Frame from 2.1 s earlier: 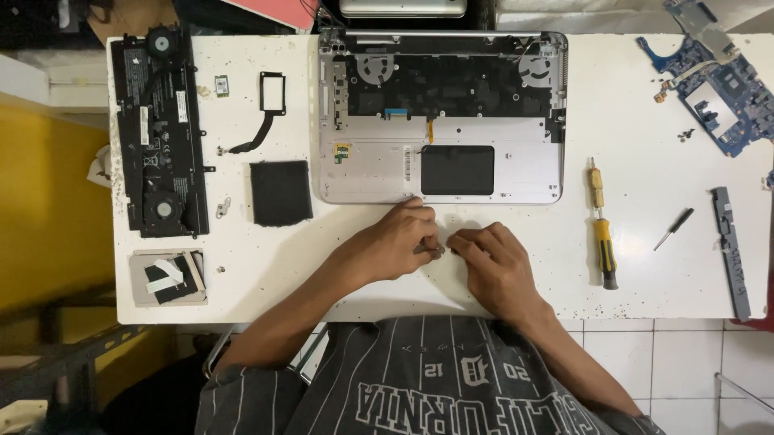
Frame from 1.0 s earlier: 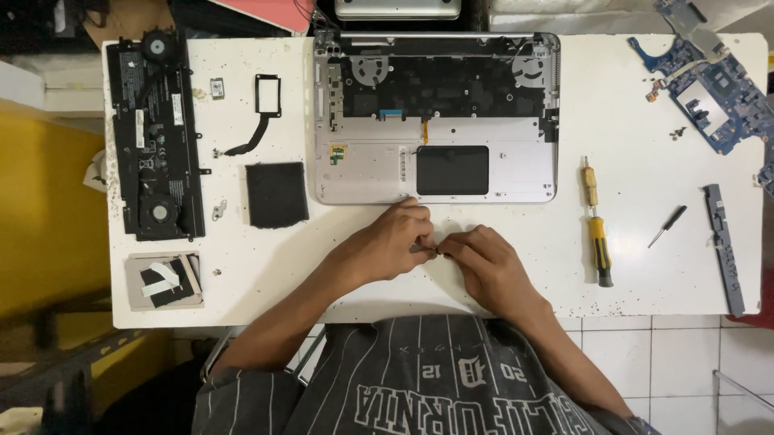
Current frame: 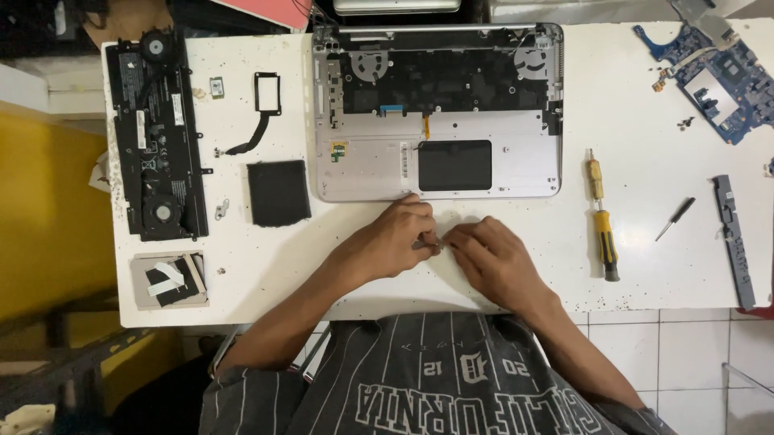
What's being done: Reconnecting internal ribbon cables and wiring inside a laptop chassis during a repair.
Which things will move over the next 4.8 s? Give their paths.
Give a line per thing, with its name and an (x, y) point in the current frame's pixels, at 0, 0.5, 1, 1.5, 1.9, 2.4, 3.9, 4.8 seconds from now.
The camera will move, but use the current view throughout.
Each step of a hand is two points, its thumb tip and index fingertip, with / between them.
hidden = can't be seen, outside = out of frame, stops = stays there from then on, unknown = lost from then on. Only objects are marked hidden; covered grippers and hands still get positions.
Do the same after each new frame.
right hand: (453, 241)/(445, 238) (459, 238)/(452, 237) (459, 235)/(451, 232) (454, 244)/(446, 238) (448, 251)/(439, 244) (450, 249)/(442, 240) (446, 252)/(437, 246) (446, 256)/(437, 250)

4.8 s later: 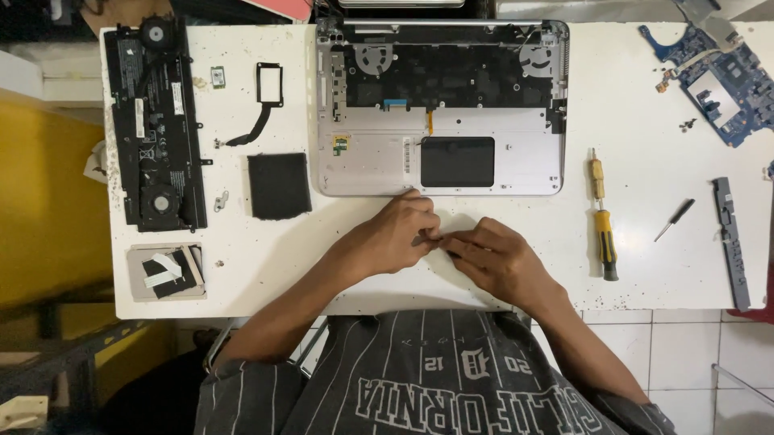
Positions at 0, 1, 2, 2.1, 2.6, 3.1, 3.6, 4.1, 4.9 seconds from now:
small black pad: hidden (448, 258) (452, 248) (450, 251) (448, 243) (450, 245) (453, 246) (454, 247) (453, 238)

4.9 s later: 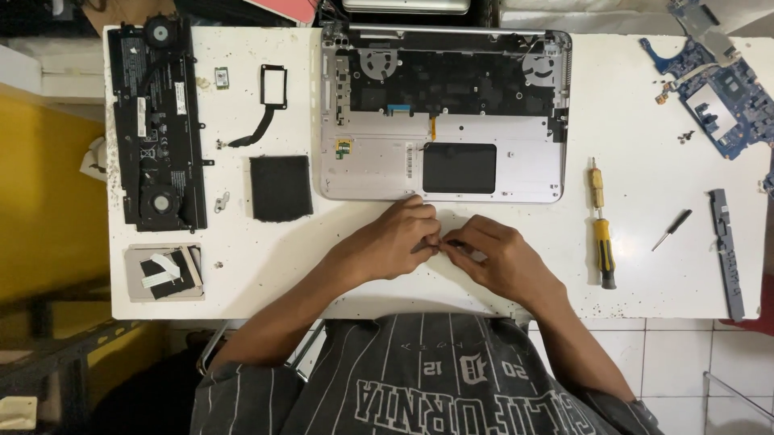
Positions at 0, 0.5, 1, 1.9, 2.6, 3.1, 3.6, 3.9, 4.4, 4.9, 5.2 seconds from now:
small black pad: (453, 244) (449, 255) (451, 253) (456, 263) (461, 259) (459, 257) (458, 260) (461, 255) (461, 259) (458, 267) (459, 261)
right hand: (446, 250)/(444, 242) (442, 258)/(437, 250) (448, 255)/(442, 249) (439, 267)/(440, 262) (441, 258)/(444, 257) (441, 255)/(446, 255) (441, 261)/(448, 260) (442, 256)/(451, 255) (441, 261)/(448, 258) (439, 270)/(446, 269) (440, 265)/(449, 262)

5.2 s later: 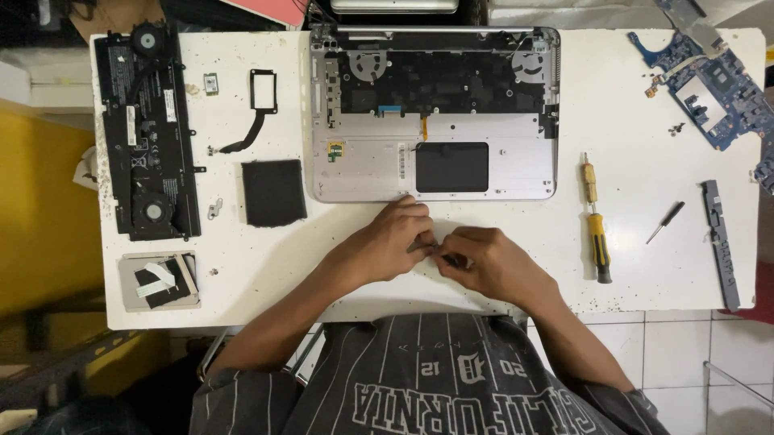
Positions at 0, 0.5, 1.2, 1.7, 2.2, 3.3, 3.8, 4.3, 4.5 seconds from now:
small black pad: (453, 260) (451, 265) (451, 263) (452, 260) (454, 260) (453, 241) (437, 250) stops
right hand: (434, 265)/(443, 261) (432, 268)/(439, 264) (432, 268)/(442, 263) (432, 267)/(442, 262) (434, 267)/(444, 261) (461, 248)/(455, 238) (440, 255)/(436, 250) stops

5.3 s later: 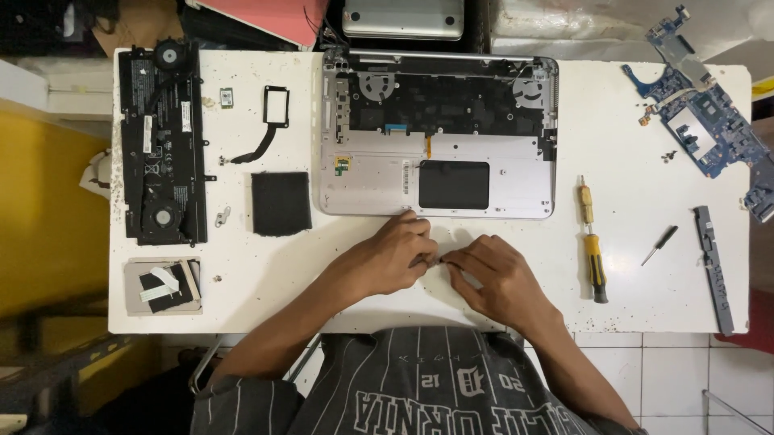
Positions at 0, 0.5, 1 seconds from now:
right hand: (445, 264)/(443, 261) (443, 268)/(443, 263) (435, 280)/(434, 274)

